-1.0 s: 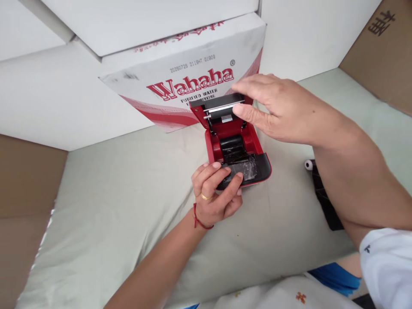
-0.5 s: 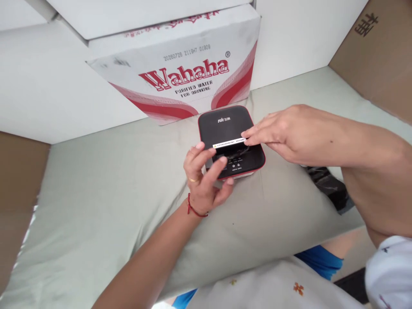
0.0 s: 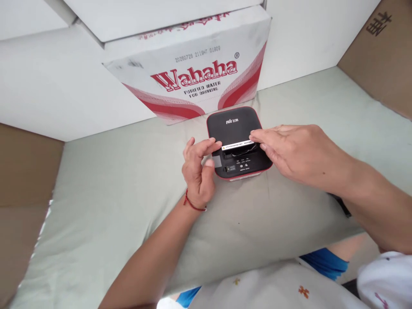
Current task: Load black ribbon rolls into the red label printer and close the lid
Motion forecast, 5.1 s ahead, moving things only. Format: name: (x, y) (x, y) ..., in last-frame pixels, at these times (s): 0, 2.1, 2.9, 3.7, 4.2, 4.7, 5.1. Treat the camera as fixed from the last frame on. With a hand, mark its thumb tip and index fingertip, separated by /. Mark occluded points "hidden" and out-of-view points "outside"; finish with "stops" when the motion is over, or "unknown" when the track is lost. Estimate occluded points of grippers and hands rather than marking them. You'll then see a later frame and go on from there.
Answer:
black ribbon roll: (239, 152) (287, 156) hidden (290, 170) stops
black ribbon roll: (341, 204) (341, 204) (291, 172) (236, 146) (238, 148) (243, 160) (243, 159)
left hand: (211, 161)/(214, 142) (216, 161)/(208, 129) (216, 161)/(209, 129) (225, 180)/(221, 150) (237, 182)/(243, 165) (236, 189)/(234, 165) (206, 166)/(214, 140)
right hand: (268, 143)/(250, 140) (297, 139)/(291, 132) (305, 152)/(295, 138) (235, 133)/(230, 127) (240, 89)/(229, 85) (257, 131)/(251, 142) (261, 132)/(254, 144)

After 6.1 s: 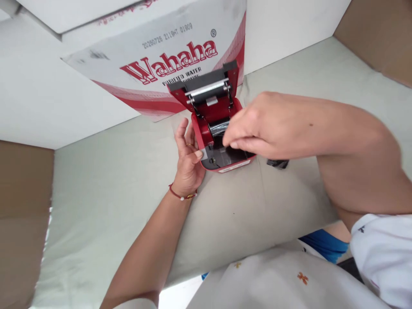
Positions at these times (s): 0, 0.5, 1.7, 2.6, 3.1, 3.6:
black ribbon roll: (277, 162) (277, 162) (277, 162) (239, 143) (226, 137) (226, 140)
black ribbon roll: (222, 140) (223, 140) (275, 130) (268, 167) stops
left hand: (205, 157)/(187, 120) (204, 155)/(192, 121) (202, 156)/(193, 124) (202, 157)/(193, 125) (204, 154)/(195, 124) (230, 173)/(229, 157)
right hand: (231, 132)/(230, 148) (221, 125)/(225, 133) (276, 105)/(271, 105) unknown

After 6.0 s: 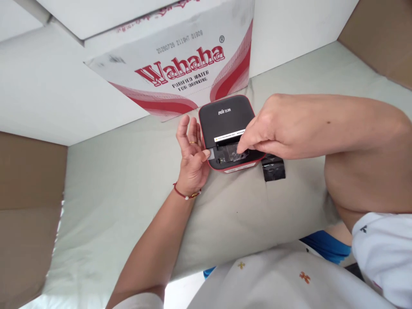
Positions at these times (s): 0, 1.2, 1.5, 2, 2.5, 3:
black ribbon roll: (230, 152) (231, 139) (241, 149) (295, 165) stops
black ribbon roll: (274, 168) (274, 168) (274, 168) (274, 168) (251, 153) (232, 140)
left hand: (211, 157)/(185, 118) (210, 155)/(200, 122) stops
right hand: (253, 142)/(248, 160) (226, 130)/(229, 127) (245, 121)/(239, 116) (280, 127)/(274, 121) unknown

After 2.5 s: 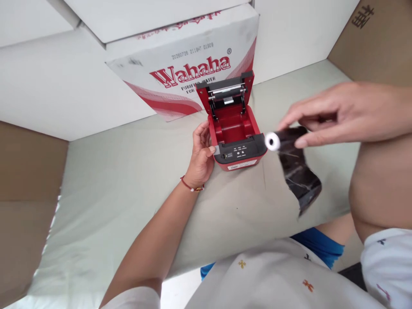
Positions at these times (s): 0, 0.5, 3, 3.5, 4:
black ribbon roll: (252, 148) (236, 138) (237, 149) (237, 149) (235, 142)
left hand: (215, 150)/(207, 123) (213, 150)/(208, 123) (217, 151)/(191, 111) (216, 152)/(206, 119) (216, 152)/(208, 120)

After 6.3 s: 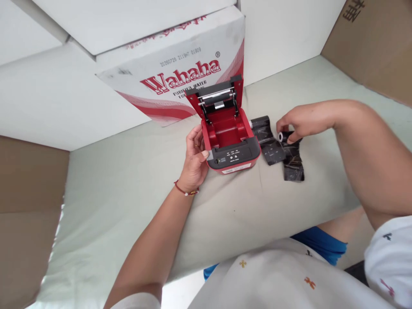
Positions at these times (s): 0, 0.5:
black ribbon roll: (292, 153) (234, 145)
right hand: (285, 140)/(281, 141) (232, 131)/(223, 134)

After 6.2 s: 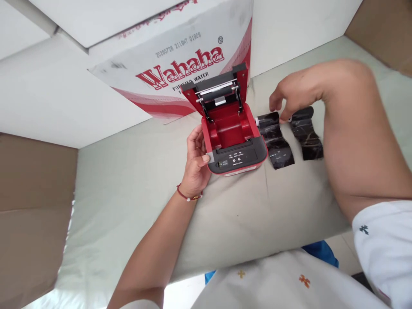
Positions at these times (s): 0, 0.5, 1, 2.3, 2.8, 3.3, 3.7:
red and black label printer: (232, 134) (231, 135) (228, 137) (231, 135) (229, 137) (231, 136) (220, 140)
black ribbon roll: (274, 139) (273, 149) (250, 153) (230, 141) (231, 152) stops
left hand: (208, 158)/(202, 127) (209, 160)/(201, 127) (208, 159)/(201, 128) (231, 176)/(231, 157) (213, 174)/(200, 143) (206, 157)/(191, 135) (196, 155)/(193, 125)
right hand: (279, 120)/(272, 112) (266, 128)/(262, 127) (247, 125)/(238, 123) unknown

